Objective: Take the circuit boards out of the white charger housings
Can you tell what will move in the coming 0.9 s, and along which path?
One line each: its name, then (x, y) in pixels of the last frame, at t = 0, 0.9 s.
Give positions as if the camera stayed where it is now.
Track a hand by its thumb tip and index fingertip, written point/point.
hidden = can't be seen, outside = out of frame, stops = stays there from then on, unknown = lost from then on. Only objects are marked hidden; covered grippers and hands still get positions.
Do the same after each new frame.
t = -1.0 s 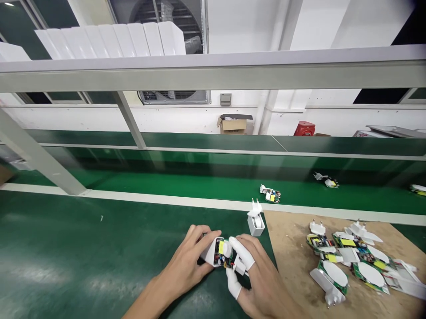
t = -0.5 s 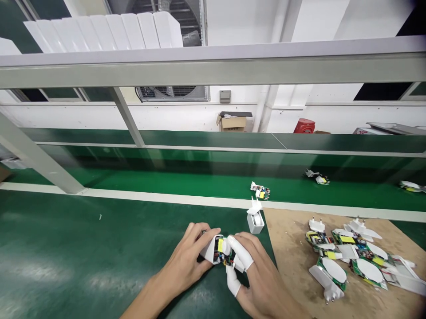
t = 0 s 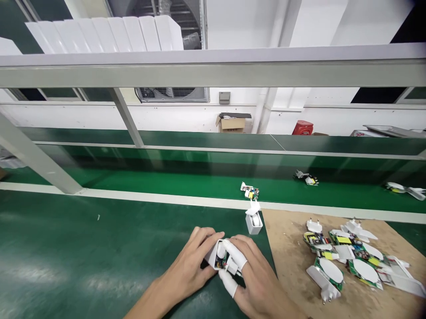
circuit board with white plug cap: (223, 258) (220, 241)
left hand: (214, 259)/(225, 235) (213, 244)/(214, 220)
right hand: (233, 270)/(224, 243) (234, 258)/(223, 245)

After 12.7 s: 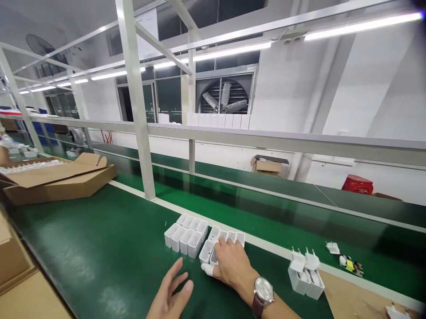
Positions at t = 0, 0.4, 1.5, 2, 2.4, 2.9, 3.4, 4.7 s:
white charger housing: hidden hidden (252, 270) (243, 274) (249, 280) (254, 291) (256, 287) (269, 300)
circuit board with white plug cap: (347, 264) (347, 264) (310, 244) (304, 277) outside outside (291, 302) (289, 302)
bunch of empty white housings: (222, 248) (204, 238) (197, 236) stops
left hand: (183, 265)/(181, 254) (175, 236)/(172, 231) (254, 280)/(252, 288) (243, 288)/(244, 289) (249, 294)/(249, 293) (253, 312)/(256, 271) (251, 304)/(253, 258) (259, 306)/(276, 281)
right hand: (206, 265)/(216, 252) (188, 250)/(194, 239) (306, 245)/(307, 240) (311, 282)/(299, 259) outside/(294, 297) outside/(289, 302) outside/(297, 288) outside/(294, 288)

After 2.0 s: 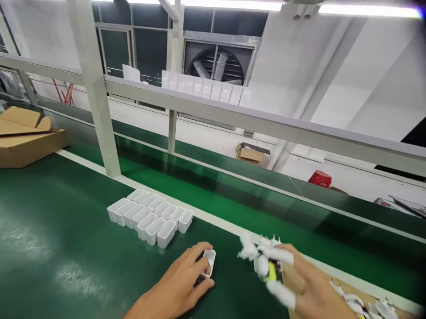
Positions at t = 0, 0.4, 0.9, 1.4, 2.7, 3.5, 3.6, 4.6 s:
white charger housing: (207, 263) (214, 270) (218, 278) (223, 274) (234, 287) stops
circuit board with white plug cap: (266, 267) (248, 307) (244, 315) (251, 290) stops
left hand: (205, 277)/(206, 278) (211, 283)/(210, 283) (212, 300)/(222, 259) (211, 292)/(221, 247) (219, 294)/(240, 270) (220, 297)/(243, 274) (220, 297)/(243, 274) (225, 298)/(243, 273)
right hand: (272, 271)/(264, 249) outside/(254, 286) outside/(248, 286) (266, 310)/(258, 277) (265, 317)/(256, 280) outside/(255, 279) outside/(256, 279) outside/(254, 281)

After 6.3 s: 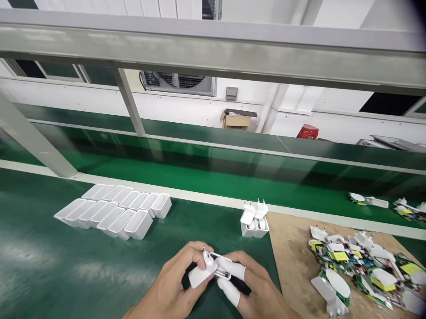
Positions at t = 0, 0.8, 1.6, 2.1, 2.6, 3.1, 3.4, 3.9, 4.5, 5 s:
white charger housing: (216, 267) (222, 272) (238, 226) stops
circuit board with white plug cap: (207, 268) (215, 253) (241, 214) stops
white charger housing: (161, 206) (161, 206) (161, 206) (172, 203) (204, 246) (200, 249) (199, 256) (203, 255) (210, 255) (212, 263)
circuit board with white plug cap: hidden hidden (335, 251) (335, 251) (334, 251) (281, 265) (229, 287) (228, 284) (231, 263) (229, 266)
left hand: (206, 267)/(204, 272) (221, 293)/(216, 254) (235, 232)/(236, 207) (173, 204)/(170, 209) (211, 254)/(207, 248) (206, 255)/(209, 248) (206, 274)/(207, 255) (203, 275)/(209, 236) (206, 272)/(211, 226) (210, 272)/(218, 230)
right hand: (229, 278)/(218, 264) (233, 263)/(219, 260) (234, 280)/(222, 279) (229, 287)/(225, 281) (365, 279)/(335, 243) (288, 274)/(280, 253) (250, 308)/(248, 257) (242, 296)/(231, 253) (252, 279)/(245, 251) (246, 283)/(239, 254)

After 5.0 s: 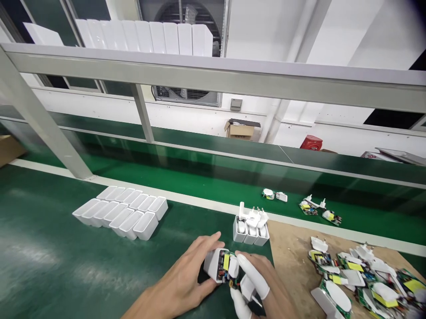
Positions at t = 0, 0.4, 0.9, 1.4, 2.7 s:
white charger housing: (214, 265) (213, 265) (214, 265) (215, 264) (226, 270)
circuit board with white plug cap: (229, 268) (229, 267) (229, 267) (229, 266) (218, 269)
right hand: (245, 286)/(239, 256) (246, 284)/(238, 254) (248, 285)/(239, 254) (246, 283)/(238, 255) (238, 286)/(229, 264)

